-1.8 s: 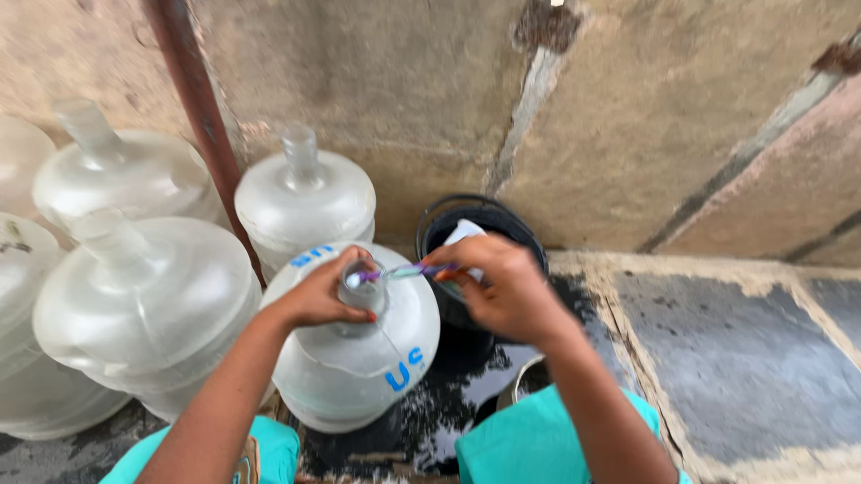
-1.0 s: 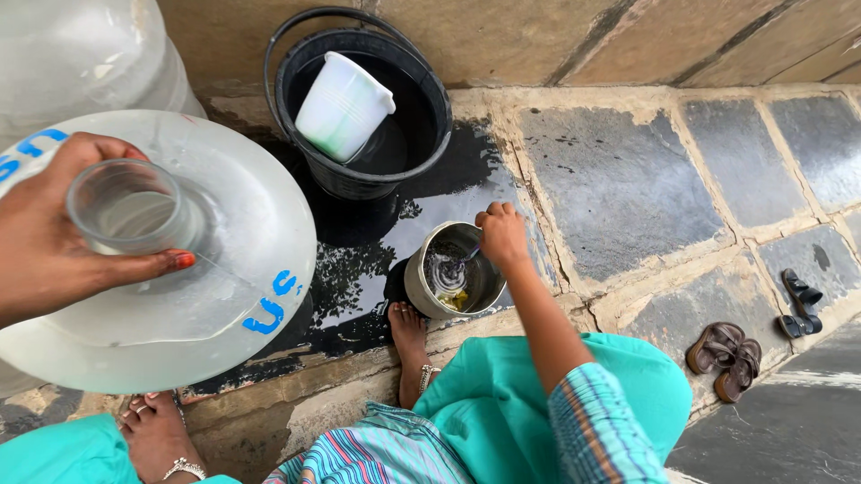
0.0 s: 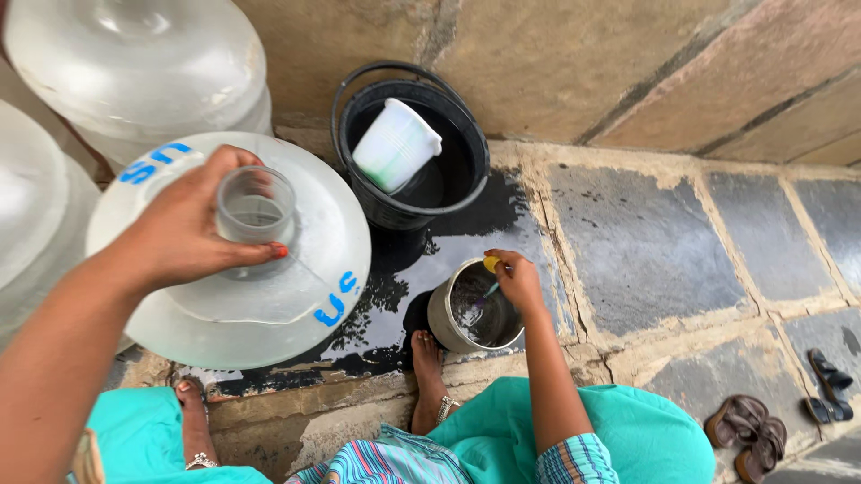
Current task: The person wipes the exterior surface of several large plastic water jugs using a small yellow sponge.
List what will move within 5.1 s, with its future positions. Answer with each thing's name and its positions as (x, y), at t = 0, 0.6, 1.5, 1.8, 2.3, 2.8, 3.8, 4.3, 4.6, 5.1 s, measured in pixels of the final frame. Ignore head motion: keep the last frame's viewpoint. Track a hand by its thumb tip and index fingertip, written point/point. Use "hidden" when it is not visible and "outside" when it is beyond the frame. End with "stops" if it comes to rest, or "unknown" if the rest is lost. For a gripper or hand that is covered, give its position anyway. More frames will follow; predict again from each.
clear water jug with blue US lettering: (235, 253) (228, 289) (229, 292) (223, 264) (232, 260) (207, 289) (230, 281) (241, 282) (241, 277) (246, 269)
small yellow sponge: (492, 263) (158, 443) (231, 239) (202, 329) (279, 302) (281, 215) (299, 247) (361, 247) (330, 230) (413, 239)
left hand: (277, 257)/(256, 177) (309, 269)/(284, 189) (258, 283)/(272, 207) (276, 220)/(232, 174) (266, 205)/(235, 164) (215, 251)/(157, 204) (98, 253)/(49, 233) (101, 259)/(54, 240) (105, 249)/(53, 240) (109, 237)/(60, 235)
right hand: (498, 266)/(489, 253) (416, 207)/(409, 195) (336, 215)/(323, 177) (270, 336)/(269, 275) (302, 313)/(314, 254) (321, 214)/(329, 179) (318, 263)/(321, 224) (374, 256)/(369, 230) (325, 273)/(332, 224) (428, 243)/(404, 227)

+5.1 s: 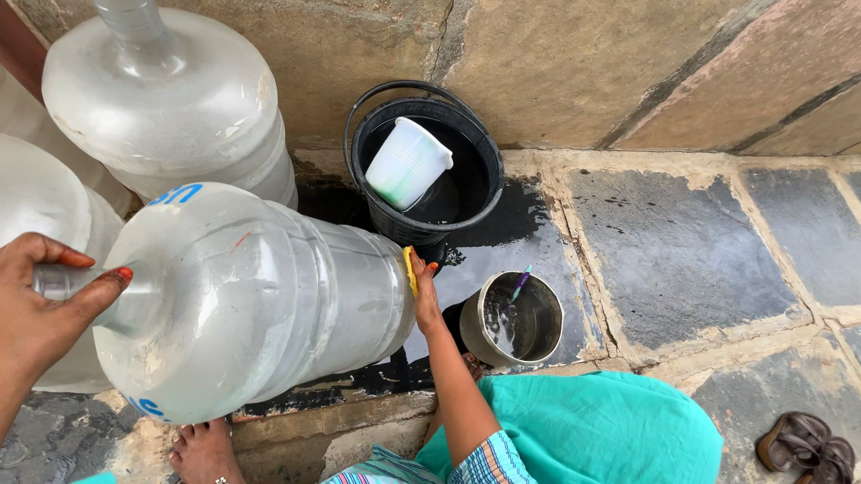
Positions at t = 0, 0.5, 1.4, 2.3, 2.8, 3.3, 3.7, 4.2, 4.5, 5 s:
clear water jug with blue US lettering: (253, 301) (255, 294) (256, 292) (273, 301) (278, 298) (275, 296) (267, 302) (246, 321) (264, 302) (255, 299)
small yellow sponge: (409, 269) (416, 293) (419, 305) (404, 261) (296, 246) (217, 349) (302, 247) (215, 198) (210, 280) (336, 261)
left hand: (121, 277)/(77, 278) (117, 269)/(80, 269) (120, 259)/(84, 263) (131, 256)/(92, 260) (128, 245)/(99, 247) (141, 239)/(106, 240) (150, 237)/(114, 237) (178, 257)/(153, 242) (158, 260)/(136, 250) (124, 263)/(106, 253)
right hand: (436, 265)/(412, 249) (427, 297)/(421, 276) (451, 284)/(411, 286) (400, 274)/(409, 250) (325, 270)/(298, 201) (187, 467)/(168, 367) (300, 292)/(317, 230) (218, 228)/(208, 197) (175, 387)/(192, 293) (331, 312)/(348, 248)

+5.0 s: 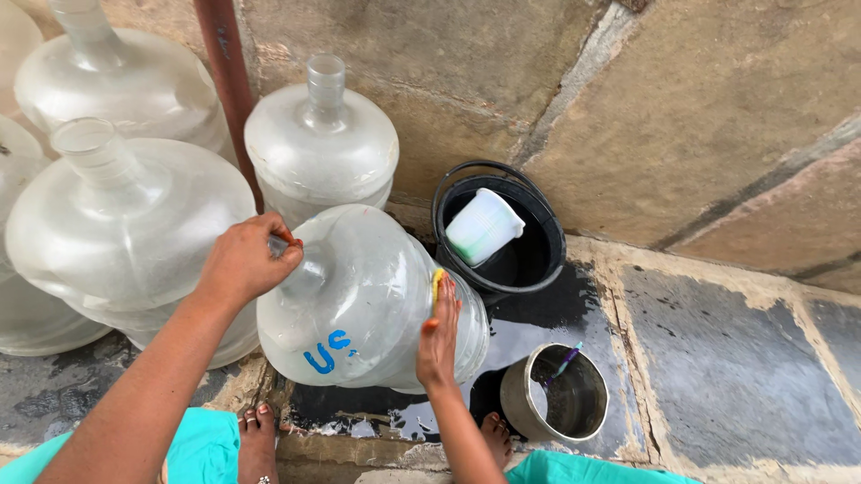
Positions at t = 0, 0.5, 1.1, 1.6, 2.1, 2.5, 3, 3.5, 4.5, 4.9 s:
small yellow sponge: (439, 284) (439, 315) (456, 307) (482, 380) (480, 310) (500, 333) (414, 264) (338, 353) (420, 313) (423, 303)
left hand: (295, 254)/(283, 245) (293, 250)/(280, 241) (293, 250)/(278, 236) (295, 250)/(281, 241) (286, 240)/(266, 239) (297, 241)/(274, 235) (295, 240)/(273, 229) (308, 245)/(284, 232) (310, 246)/(286, 231) (294, 242)/(266, 232)
right hand: (434, 320)/(445, 277) (412, 358)/(439, 322) (443, 327)/(453, 302) (518, 364)/(472, 354) (481, 334)/(483, 312) (500, 339)/(499, 324) (415, 291)/(421, 251) (307, 416)/(317, 358) (375, 368)/(417, 319) (397, 348)/(430, 306)

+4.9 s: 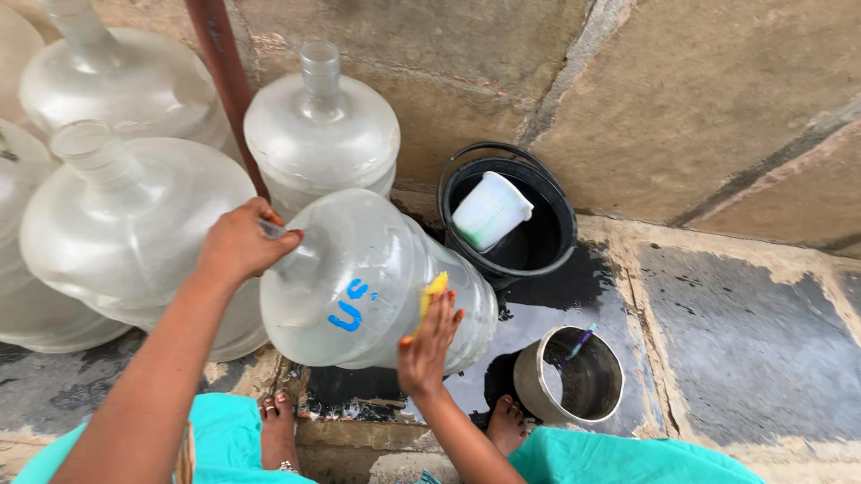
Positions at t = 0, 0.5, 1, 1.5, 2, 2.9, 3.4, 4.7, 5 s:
clear water jug with blue US lettering: (377, 282) (373, 282) (355, 286) (364, 286) (363, 287) (375, 285) (371, 287) (359, 280) (360, 278)
small yellow sponge: (433, 293) (414, 293) (489, 342) (500, 307) (501, 301) (422, 275) (383, 318) (436, 310) (387, 316)
left hand: (300, 237)/(272, 228) (296, 235)/(267, 230) (287, 241)/(260, 230) (284, 241)/(250, 246) (282, 231)/(252, 228) (289, 253)/(258, 235) (295, 256)/(256, 239) (287, 257)/(251, 236) (286, 256)/(250, 235)
right hand: (408, 340)/(441, 296) (404, 340)/(420, 291) (522, 321)/(483, 317) (512, 314)/(497, 303) (490, 308)/(506, 294) (408, 337)/(425, 281) (339, 383)/(383, 325) (403, 350)/(437, 309) (358, 378)/(387, 325)

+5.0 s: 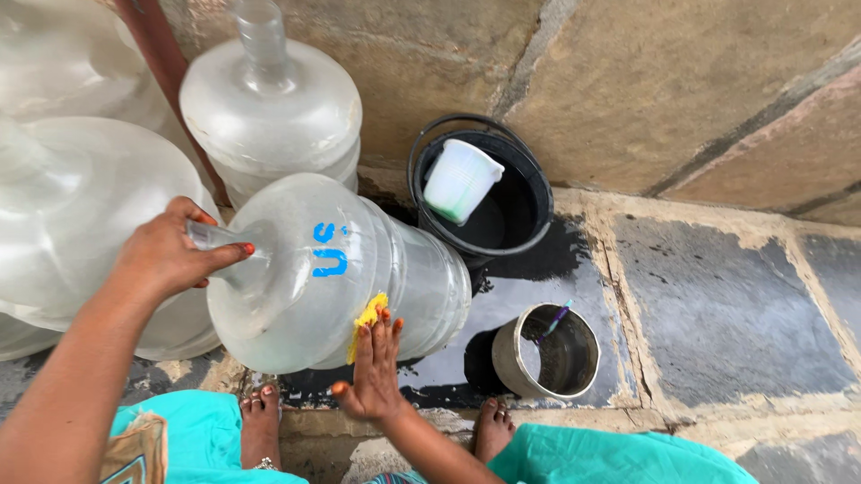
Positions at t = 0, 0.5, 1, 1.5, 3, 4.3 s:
clear water jug with blue US lettering: (336, 274) (330, 273) (325, 281) (321, 289) (355, 285) (353, 281)
small yellow sponge: (369, 316) (460, 324) (464, 281) (446, 280) (381, 313) (296, 274)
left hand: (249, 255)/(204, 231) (243, 256)/(194, 230) (229, 242)/(162, 229) (230, 238)/(166, 236) (260, 217)/(228, 219) (280, 214)/(258, 207)
right hand: (340, 385)/(369, 326) (483, 315)/(462, 309) (480, 286)/(464, 278) (438, 294)/(451, 273) (342, 385)/(385, 305) (253, 355)/(282, 278)

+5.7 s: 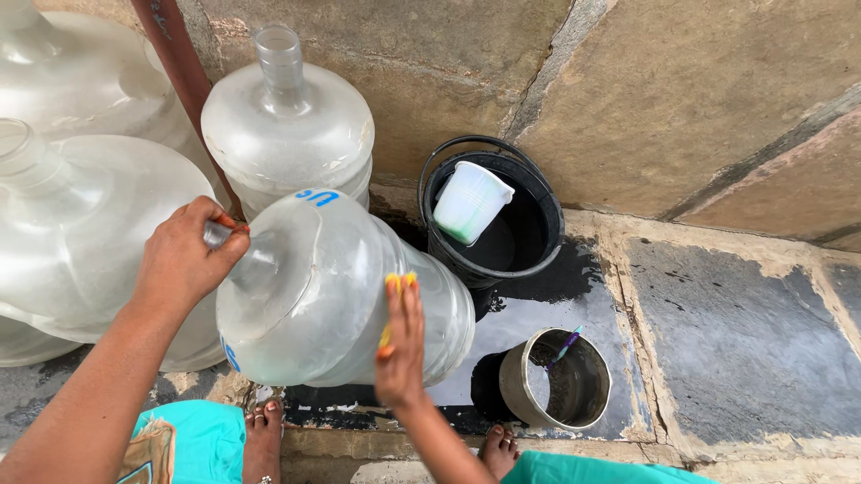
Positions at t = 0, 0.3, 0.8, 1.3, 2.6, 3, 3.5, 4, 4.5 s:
small yellow sponge: (396, 296) (392, 317) (408, 324) (472, 315) (475, 302) (454, 295) (473, 363) (405, 302) (421, 280)
left hand: (245, 237)/(223, 229) (253, 245)/(232, 227) (257, 239)/(236, 223) (247, 242)/(230, 231) (251, 245)/(216, 237) (247, 245)/(212, 239) (237, 244)/(198, 241) (235, 244)/(195, 247) (247, 272)/(208, 236)
right hand: (387, 345)/(395, 283) (374, 362)/(400, 308) (387, 353)/(416, 311) (463, 335)/(476, 309) (485, 310)/(480, 303) (443, 317)/(460, 289) (508, 343)/(459, 339) (417, 330)/(420, 290) (416, 314)/(429, 278)

